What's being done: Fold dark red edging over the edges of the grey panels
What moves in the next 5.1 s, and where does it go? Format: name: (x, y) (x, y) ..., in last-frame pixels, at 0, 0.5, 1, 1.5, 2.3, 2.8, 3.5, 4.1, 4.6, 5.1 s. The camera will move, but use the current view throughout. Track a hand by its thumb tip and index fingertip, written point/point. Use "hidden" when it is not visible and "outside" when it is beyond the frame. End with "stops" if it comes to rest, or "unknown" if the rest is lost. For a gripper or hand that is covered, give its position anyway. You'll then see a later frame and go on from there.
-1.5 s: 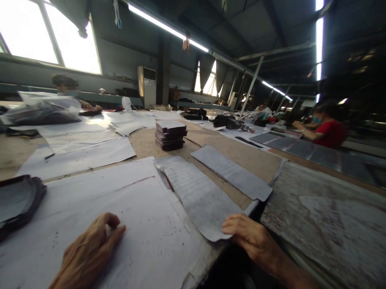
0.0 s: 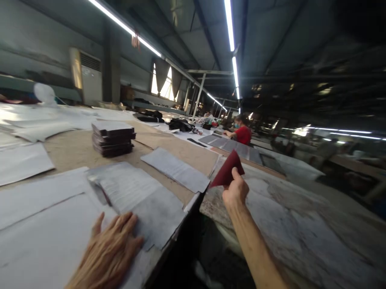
grey panel with dark red backing: (228, 170) (87, 282) outside outside outside outside outside outside outside outside
left hand: (136, 235)/(138, 219) (13, 247)/(28, 271) outside/(0, 284) outside outside outside outside outside outside outside
right hand: (231, 163)/(225, 166) outside outside (52, 265)/(32, 258) (57, 263)/(39, 275) (50, 270)/(22, 285) (73, 247)/(60, 255) (87, 235)/(74, 240) (100, 231)/(77, 243) (55, 275)/outside

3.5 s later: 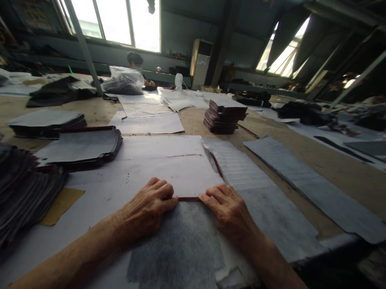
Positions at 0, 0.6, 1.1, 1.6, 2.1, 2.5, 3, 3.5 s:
grey panel with dark red backing: (178, 242) (177, 241) (179, 242) (177, 242) (176, 241) (171, 239) stops
left hand: (170, 201)/(178, 208) (169, 201)/(179, 207) (169, 201)/(179, 205) (167, 199)/(179, 200) (150, 199)/(161, 201) (149, 204)/(161, 203) (139, 196)/(153, 194) (138, 203)/(152, 203)
right hand: (210, 199)/(199, 198) (216, 196)/(206, 193) (225, 200)/(208, 196) (197, 209)/(181, 202) (197, 208)/(178, 197) (179, 203)/(168, 199) (175, 209)/(159, 204) (175, 210)/(156, 200)

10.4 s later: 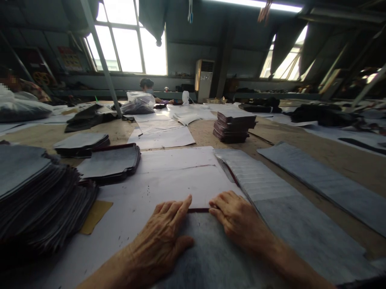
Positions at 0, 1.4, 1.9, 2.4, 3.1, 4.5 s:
grey panel with dark red backing: (202, 247) (182, 184) (175, 182) stops
grey panel with dark red backing: (314, 237) (314, 237) (314, 237) (314, 237) (310, 236) (172, 267)
left hand: (190, 234)/(193, 201) (166, 190)/(168, 181) (172, 196)/(173, 184) (179, 206)/(179, 187) (271, 231)/(278, 223) (168, 232)/(178, 215)
right hand: (213, 210)/(209, 208) (191, 166)/(191, 167) (208, 196)/(202, 190) (306, 254)/(294, 238) (309, 230)/(311, 238) (171, 275)/(162, 279)

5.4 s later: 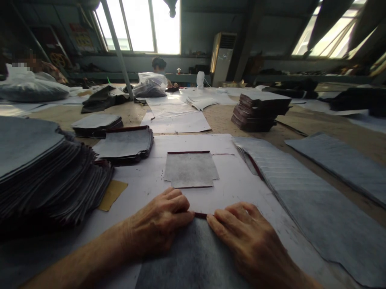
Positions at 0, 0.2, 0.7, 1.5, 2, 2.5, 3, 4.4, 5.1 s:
grey panel with dark red backing: (187, 257) (188, 260) (190, 266) (204, 261) (203, 256) (207, 261) (195, 258) (179, 247) (177, 246)
left hand: (182, 217)/(196, 223) (183, 219)/(197, 225) (179, 215)/(201, 215) (217, 222)/(231, 222) (212, 238)/(235, 223) (195, 217)/(213, 208) (174, 214)/(192, 213) (150, 209)/(167, 211) (144, 242)/(160, 233)
right hand: (226, 228)/(208, 221) (225, 230)/(206, 222) (220, 226)/(202, 219) (266, 251)/(236, 232) (265, 246)/(239, 227) (261, 245)/(231, 222) (240, 213)/(221, 206) (187, 221)/(169, 211) (187, 225)/(161, 210)

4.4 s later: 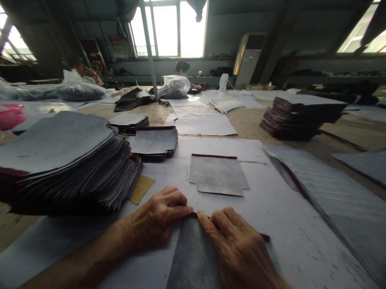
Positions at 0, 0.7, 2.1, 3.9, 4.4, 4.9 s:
grey panel with dark red backing: (214, 258) (211, 257) (229, 221) hidden (221, 188) (215, 181)
left hand: (179, 210)/(196, 216) (175, 244)/(190, 238) (203, 194)/(199, 203) unknown
right hand: (221, 231)/(199, 217) (217, 235)/(189, 214) (267, 204)/(268, 214) (259, 183)/(262, 182) outside/(328, 263) unknown

